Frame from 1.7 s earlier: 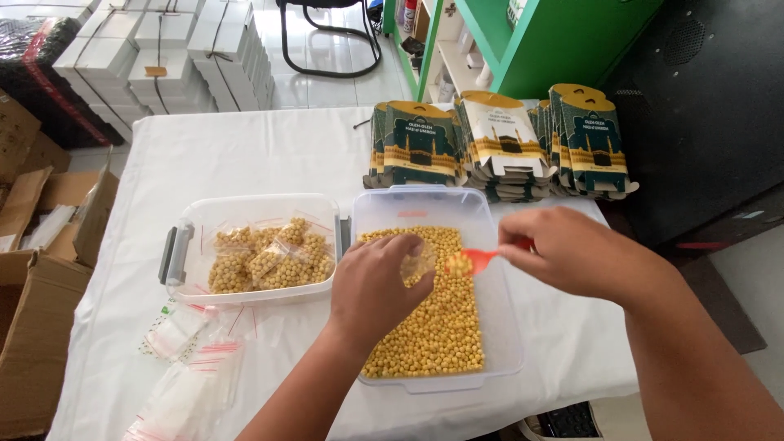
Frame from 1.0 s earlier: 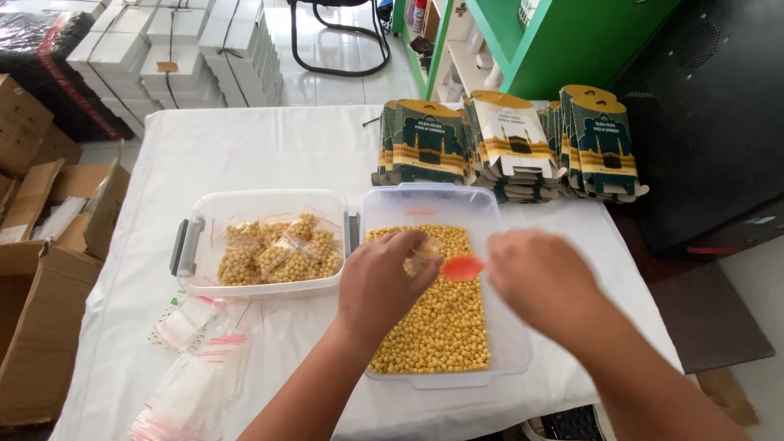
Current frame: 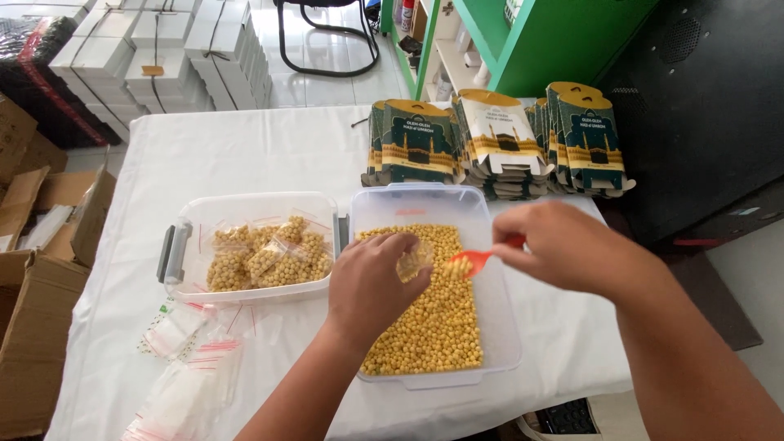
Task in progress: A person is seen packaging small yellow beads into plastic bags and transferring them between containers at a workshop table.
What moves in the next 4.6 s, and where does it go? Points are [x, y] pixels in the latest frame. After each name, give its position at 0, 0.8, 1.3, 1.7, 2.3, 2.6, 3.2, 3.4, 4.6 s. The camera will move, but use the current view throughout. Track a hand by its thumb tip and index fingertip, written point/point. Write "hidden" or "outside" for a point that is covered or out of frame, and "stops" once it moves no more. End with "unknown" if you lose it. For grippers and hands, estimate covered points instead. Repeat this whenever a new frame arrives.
red plastic spoon: [485, 256] [434, 325] [420, 323] stops
small clear zip bag: [414, 261] [413, 257] [422, 270] [427, 254] [428, 264] [430, 267] [425, 263] [423, 262] hidden
left hand: [426, 269]/[415, 243] [429, 262]/[410, 260] [416, 253]/[417, 254] [418, 244]/[421, 241] [417, 249]/[418, 255] [419, 255]/[419, 259] [414, 253]/[416, 256] [412, 250]/[415, 250] outside
right hand: [499, 250]/[501, 263] [429, 318]/[443, 299] [433, 259]/[424, 276] [446, 248]/[428, 231] [441, 249]/[439, 256] [440, 253]/[438, 264] [431, 255]/[434, 265] [432, 252]/[440, 267] [432, 271]/[450, 286]

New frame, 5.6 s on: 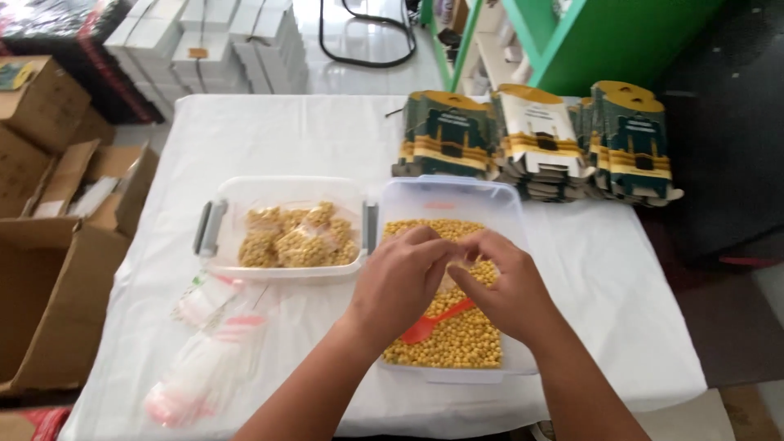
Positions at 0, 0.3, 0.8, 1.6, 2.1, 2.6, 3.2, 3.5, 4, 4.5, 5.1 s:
red plastic spoon: [435, 321] [435, 321] [435, 321] [435, 321] [435, 321] [435, 321] [435, 321] [435, 321] [435, 321] [435, 321] [421, 305]
small clear zip bag: [451, 272] [452, 279] [450, 284] [450, 275] [449, 262] [457, 275] [457, 276] [459, 274] [461, 273] [438, 262] [435, 255]
left hand: [447, 257]/[451, 257] [441, 264]/[454, 252] [455, 271]/[449, 267] [451, 280]/[443, 284] [453, 289]/[439, 297] [467, 291]/[465, 263] [462, 285]/[461, 260] [454, 278]/[463, 253] [458, 293]/[463, 266] [448, 267]/[444, 256] [451, 266]/[450, 234]
right hand: [445, 270]/[453, 254] [453, 262]/[453, 270] [449, 268]/[457, 281] [449, 275]/[455, 281] [453, 278]/[456, 292] [455, 265]/[457, 293] [452, 261]/[471, 300] [453, 268]/[476, 292] [451, 268]/[477, 299] [474, 267]/[462, 289] [443, 304]/[447, 308]

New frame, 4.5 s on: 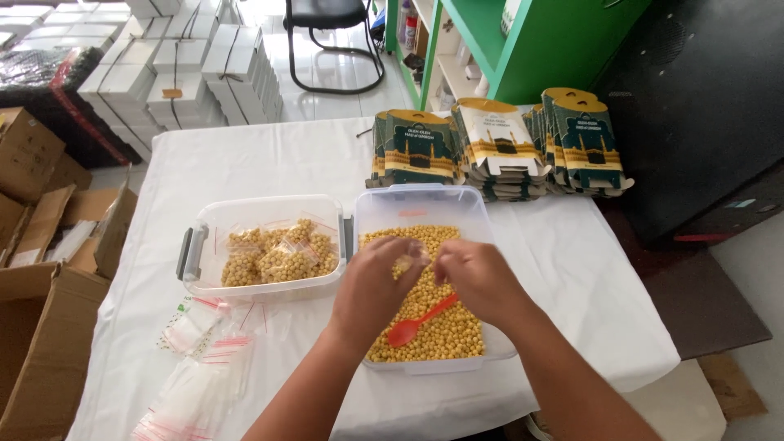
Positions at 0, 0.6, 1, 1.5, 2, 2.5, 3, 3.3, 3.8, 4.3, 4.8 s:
red plastic spoon: [420, 321] [405, 305] [415, 328] [484, 249] [470, 245] [427, 330] [477, 256] [458, 244] [443, 287] [437, 315] [469, 242]
left hand: [424, 262]/[419, 253] [425, 260]/[422, 231] [425, 268]/[424, 243] [426, 277]/[424, 261] [427, 272]/[421, 257] [426, 269]/[418, 256] [429, 277]/[420, 263] stops
right hand: [447, 259]/[438, 282] [426, 303]/[430, 306] [431, 324]/[427, 324] [498, 245]/[494, 251] [489, 238]/[501, 249] [437, 326]/[436, 327] [484, 245]/[479, 257] [468, 235]/[473, 245] [459, 275]/[464, 285] [449, 310]/[449, 317] [475, 232]/[475, 237]

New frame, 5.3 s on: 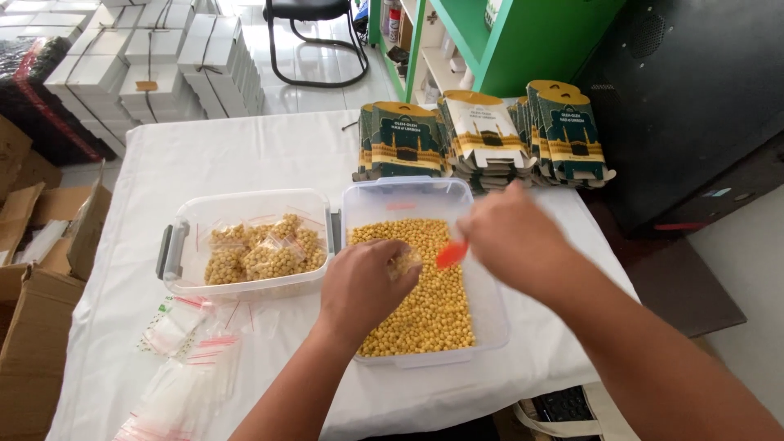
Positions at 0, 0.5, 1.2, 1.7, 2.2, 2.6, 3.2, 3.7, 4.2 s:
red plastic spoon: [459, 249] [434, 316] [441, 236] [424, 316] stops
small clear zip bag: [403, 263] [405, 264] [404, 265] [401, 258] [412, 249] [411, 241] [411, 259] stops
left hand: [417, 269]/[406, 252] [418, 268]/[408, 254] [422, 273]/[406, 255] [420, 261]/[406, 247] [396, 242]/[406, 237] [395, 237]/[404, 227] [404, 247]/[406, 246] [404, 249]/[407, 246] [401, 254]/[400, 261]
right hand: [478, 238]/[479, 245] [440, 312]/[440, 316] [451, 225]/[456, 229] [419, 308]/[439, 291] [415, 249]/[417, 240] [426, 234]/[422, 241] [419, 246]/[419, 251] [416, 249]/[418, 255] [417, 249]/[422, 259]

